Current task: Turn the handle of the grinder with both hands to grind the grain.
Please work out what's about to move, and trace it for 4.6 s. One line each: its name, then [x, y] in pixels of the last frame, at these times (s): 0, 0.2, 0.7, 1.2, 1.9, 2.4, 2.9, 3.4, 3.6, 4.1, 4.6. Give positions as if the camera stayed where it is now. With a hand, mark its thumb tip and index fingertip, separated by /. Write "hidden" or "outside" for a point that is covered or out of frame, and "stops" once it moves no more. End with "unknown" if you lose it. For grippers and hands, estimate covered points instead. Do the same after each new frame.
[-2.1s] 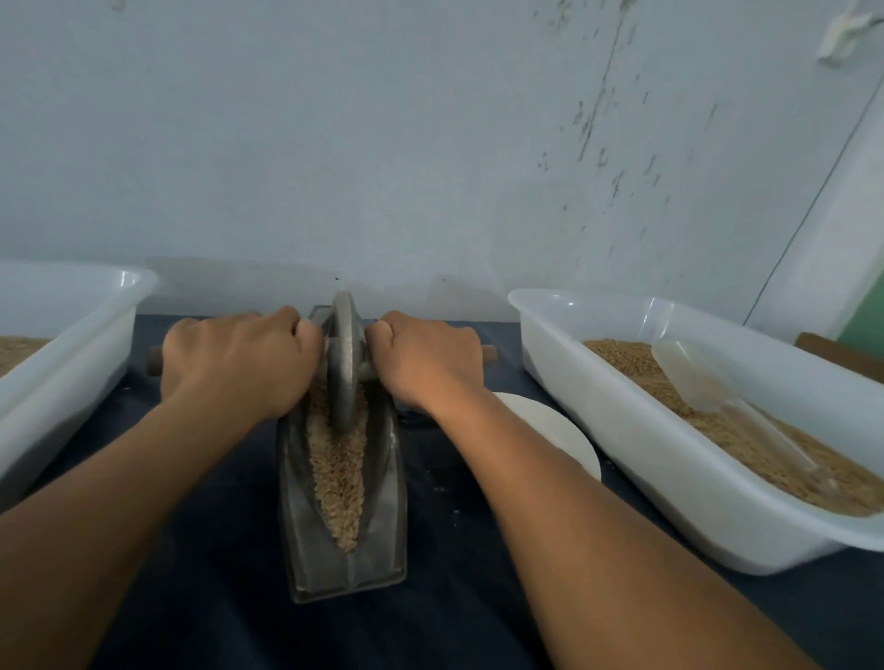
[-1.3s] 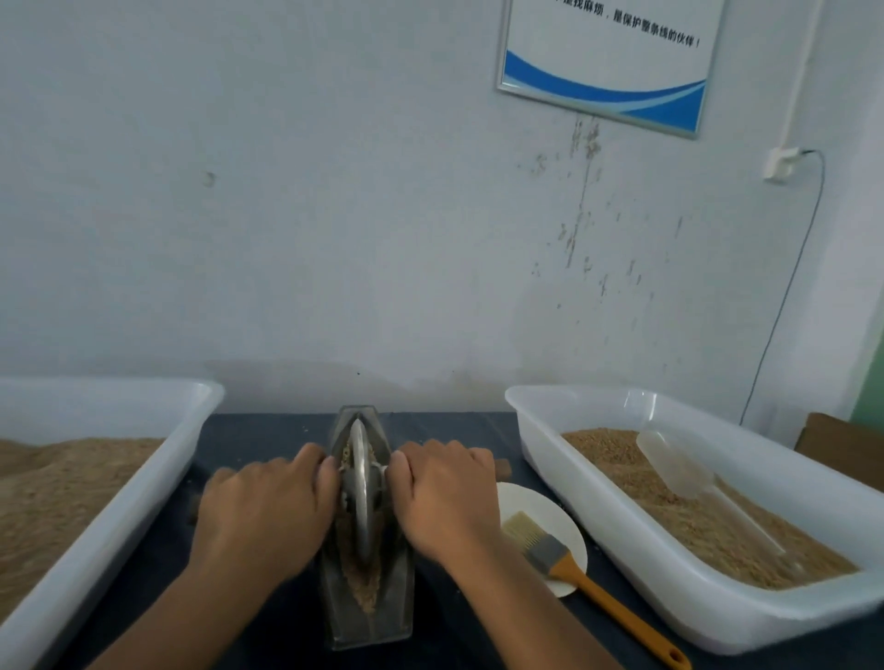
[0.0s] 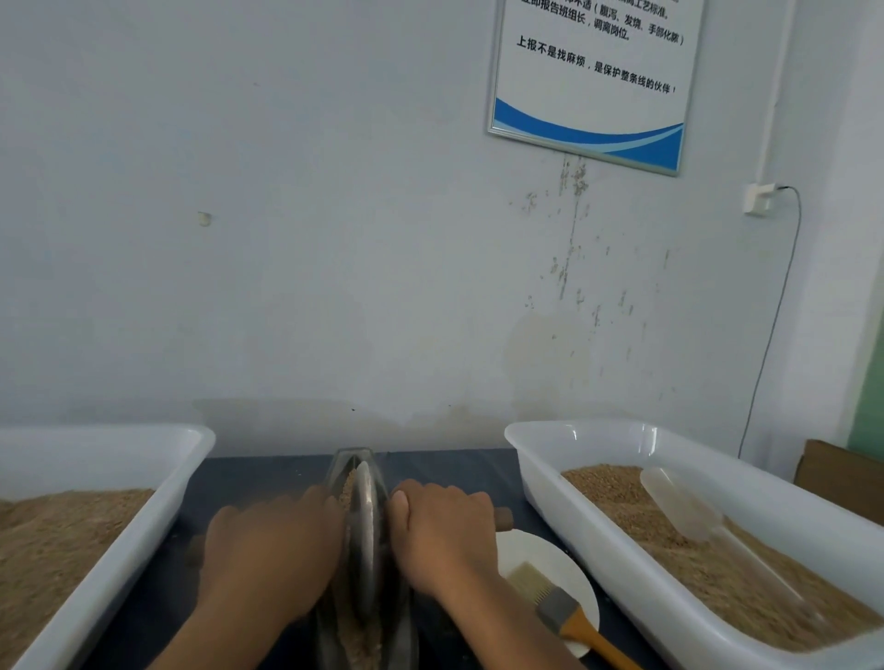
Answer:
metal grinding wheel with wooden handles: [365, 532] [366, 521] [365, 511] [366, 531] [369, 555] [366, 522] [359, 501] [366, 524] [369, 536] [373, 556] [366, 538]
left hand: [331, 504]/[319, 519] [328, 487]/[318, 506] [334, 469]/[326, 493] [333, 488]/[320, 512] [339, 513]/[318, 536] [332, 486]/[320, 507] [318, 468]/[311, 490] [330, 495]/[313, 512] [336, 501]/[317, 525] [346, 513]/[329, 533] [335, 499]/[325, 516]
right hand: [403, 486]/[402, 514] [398, 475]/[397, 498] [391, 465]/[393, 484] [400, 485]/[400, 513] [407, 508]/[403, 531] [396, 480]/[400, 505] [384, 454]/[389, 477] [398, 481]/[407, 520] [402, 493]/[406, 533] [410, 510]/[404, 542] [399, 491]/[396, 526]

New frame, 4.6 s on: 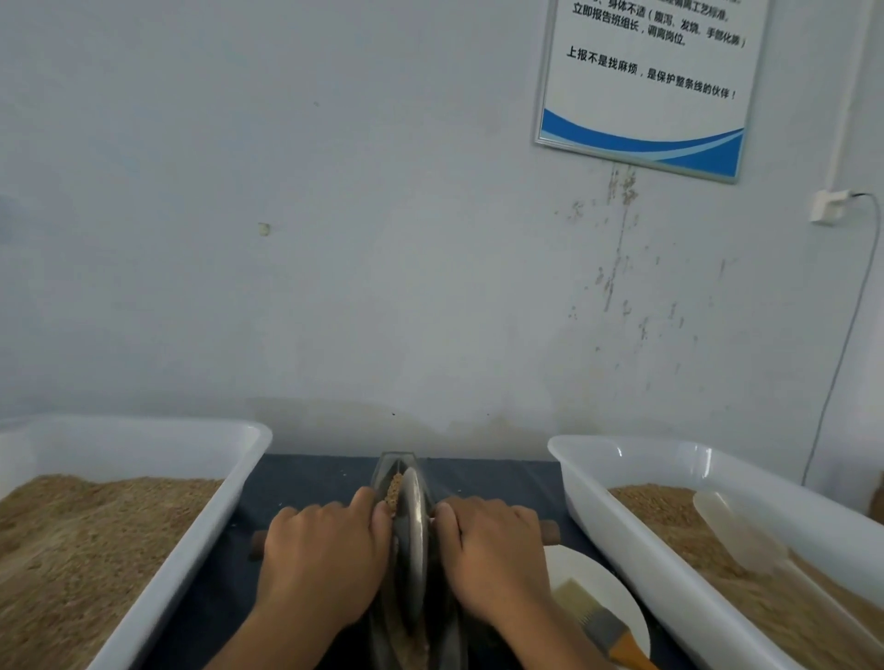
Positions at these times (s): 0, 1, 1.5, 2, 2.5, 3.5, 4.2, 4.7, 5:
metal grinding wheel with wooden handles: [413, 541] [409, 525] [416, 553] [411, 550] [412, 516] [413, 516] [418, 558] [426, 565] [420, 559]
left hand: [385, 501]/[374, 517] [376, 507]/[364, 513] [389, 517]/[352, 532] [356, 519]/[342, 548] [378, 475]/[362, 495] [375, 480]/[356, 500] [380, 511]/[357, 527] [386, 508]/[353, 537] [380, 510]/[349, 551]
right hand: [446, 498]/[442, 532] [439, 480]/[436, 509] [450, 514]/[456, 558] [452, 510]/[461, 552] [447, 480]/[448, 509] [447, 479]/[450, 511] [460, 513]/[470, 559] [469, 499]/[485, 562] [461, 507]/[478, 563]

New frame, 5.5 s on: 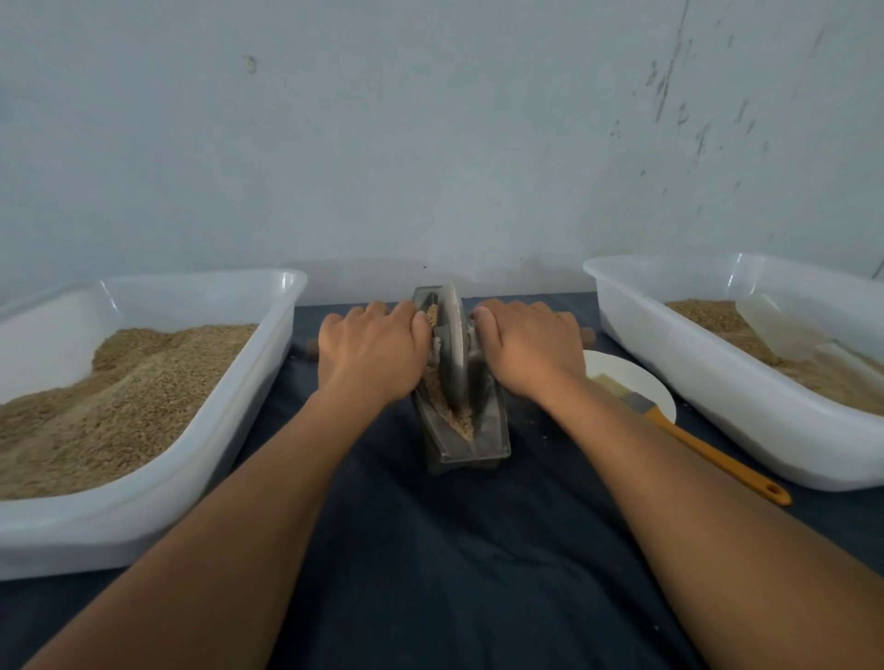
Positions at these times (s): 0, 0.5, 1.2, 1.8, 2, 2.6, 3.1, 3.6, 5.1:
metal grinding wheel with wooden handles: [452, 345] [447, 324] [446, 312] [444, 330] [439, 333] [458, 354] [450, 343] [448, 321] [452, 352]
left hand: [418, 309]/[404, 331] [411, 294]/[399, 313] [411, 286]/[400, 308] [410, 304]/[395, 323] [409, 308]/[396, 329] [423, 314]/[405, 349] [410, 310]/[397, 338] [411, 294]/[401, 310] [410, 311]/[388, 352]
right hand: [486, 305]/[483, 323] [475, 287]/[477, 311] [477, 282]/[485, 312] [479, 294]/[484, 323] [473, 298]/[478, 319] [480, 318]/[493, 345] [473, 301]/[479, 329] [468, 286]/[472, 311] [476, 313]/[483, 346]

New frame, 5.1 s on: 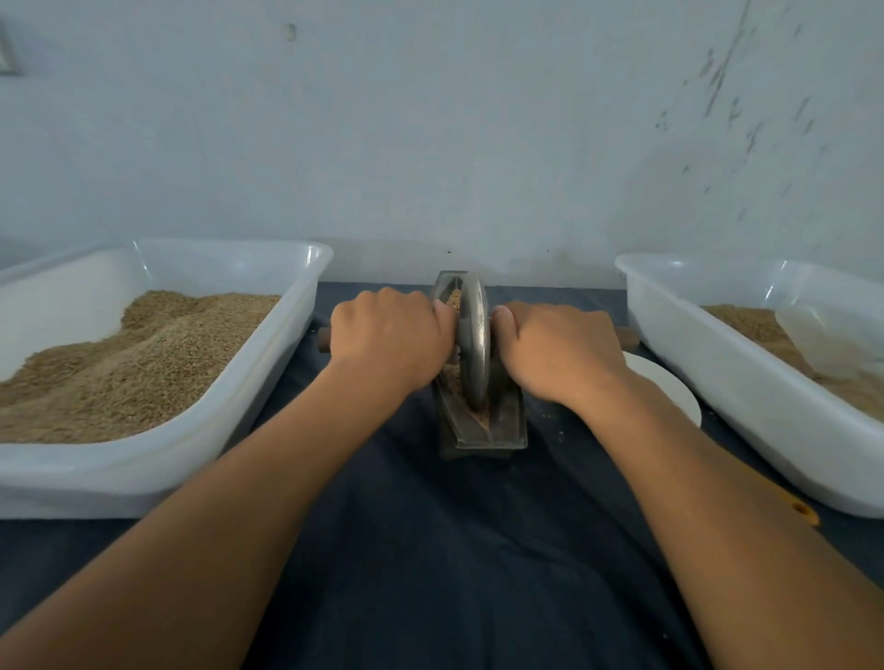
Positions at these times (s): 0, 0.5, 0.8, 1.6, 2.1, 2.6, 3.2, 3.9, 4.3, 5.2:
metal grinding wheel with wooden handles: [474, 338] [476, 340] [473, 328] [472, 298] [476, 297] [478, 307] [475, 327] [475, 341] [470, 334] [475, 297]
left hand: [435, 293]/[409, 333] [429, 296]/[415, 334] [432, 288]/[422, 321] [438, 267]/[424, 276] [437, 273]/[432, 285] [444, 275]/[427, 292] [443, 290]/[421, 319] [431, 303]/[412, 338] [423, 308]/[415, 337] [443, 282]/[432, 291]
right hand: [503, 300]/[506, 335] [504, 302]/[510, 341] [498, 289]/[502, 315] [496, 274]/[495, 294] [493, 273]/[489, 287] [497, 274]/[489, 289] [502, 291]/[508, 316] [501, 307]/[512, 339] [491, 298]/[483, 303] [488, 285]/[488, 289]

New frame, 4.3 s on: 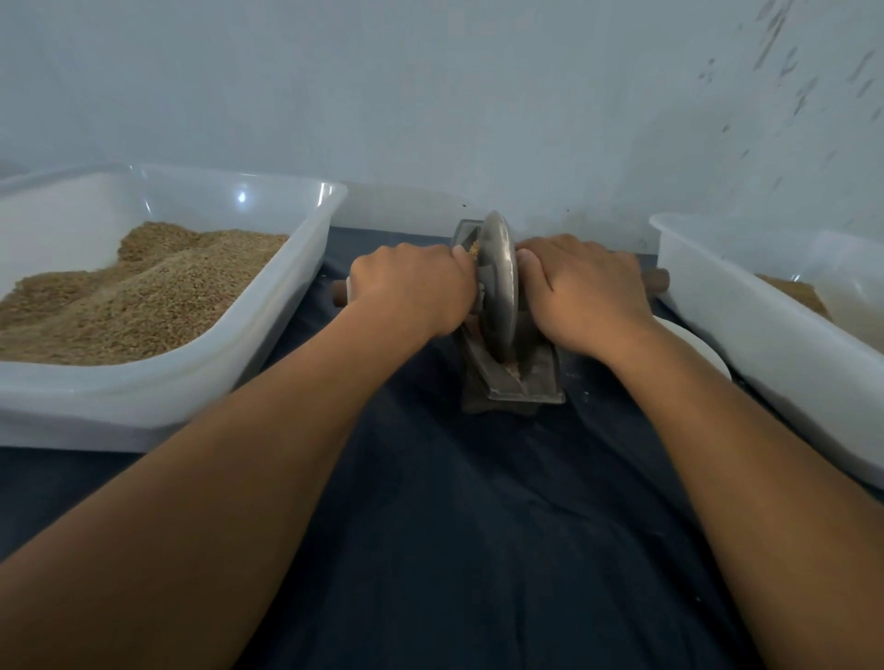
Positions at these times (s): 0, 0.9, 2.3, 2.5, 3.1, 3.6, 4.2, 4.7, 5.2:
metal grinding wheel with wooden handles: [497, 285] [499, 248] [495, 285] [497, 288] [494, 279] [493, 257] [491, 261] [505, 281] [498, 292]
left hand: [449, 253]/[438, 284] [467, 228]/[454, 239] [457, 257]/[444, 277] [459, 254]/[443, 285] [463, 237]/[447, 264] [464, 220]/[452, 233] [454, 225]/[441, 250] [477, 237]/[454, 264] [465, 244]/[442, 280]
right hand: [525, 245]/[512, 253] [515, 235]/[513, 241] [530, 247]/[525, 288] [531, 250]/[528, 291] [523, 235]/[517, 270] [515, 213]/[512, 231] [516, 218]/[518, 249] [530, 246]/[524, 278] [529, 250]/[536, 285]

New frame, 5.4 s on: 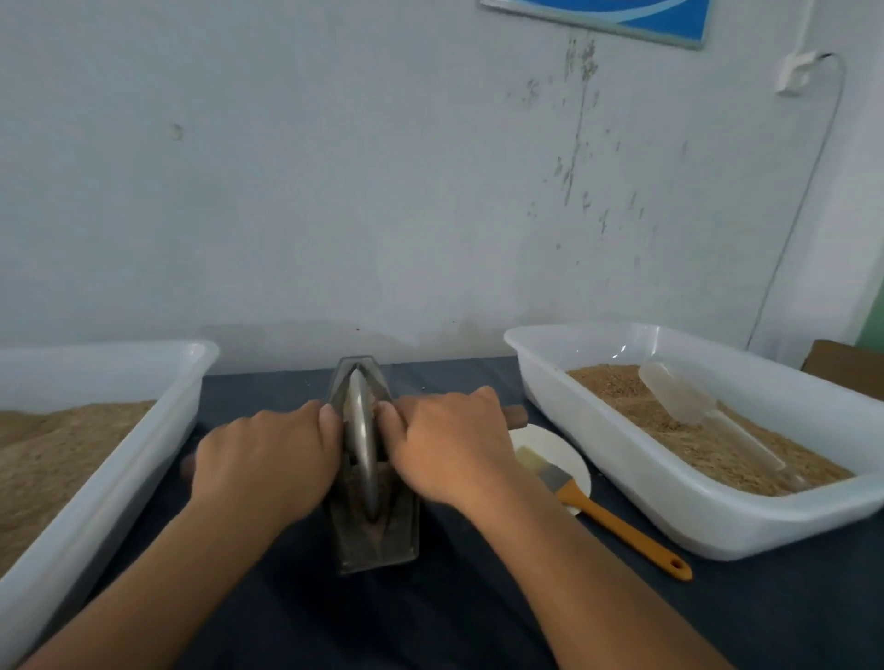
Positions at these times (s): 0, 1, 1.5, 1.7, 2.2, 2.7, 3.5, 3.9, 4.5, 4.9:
metal grinding wheel with wooden handles: [363, 442] [370, 387] [369, 400] [372, 409] [366, 429] [363, 440] [375, 396] [366, 389] [376, 416] [369, 431]
left hand: [322, 402]/[308, 438] [331, 360]/[325, 368] [325, 373]/[315, 397] [334, 374]/[319, 406] [326, 397]/[319, 423] [327, 406]/[315, 434] [329, 363]/[318, 365] [325, 360]/[308, 357] [332, 378]/[316, 393] [329, 397]/[308, 420]
right hand: [378, 396]/[396, 429] [383, 352]/[387, 368] [379, 356]/[383, 374] [387, 369]/[392, 390] [388, 387]/[395, 417] [384, 393]/[393, 423] [386, 358]/[390, 385] [376, 348]/[383, 368] [384, 376]/[392, 400] [378, 390]/[395, 423]

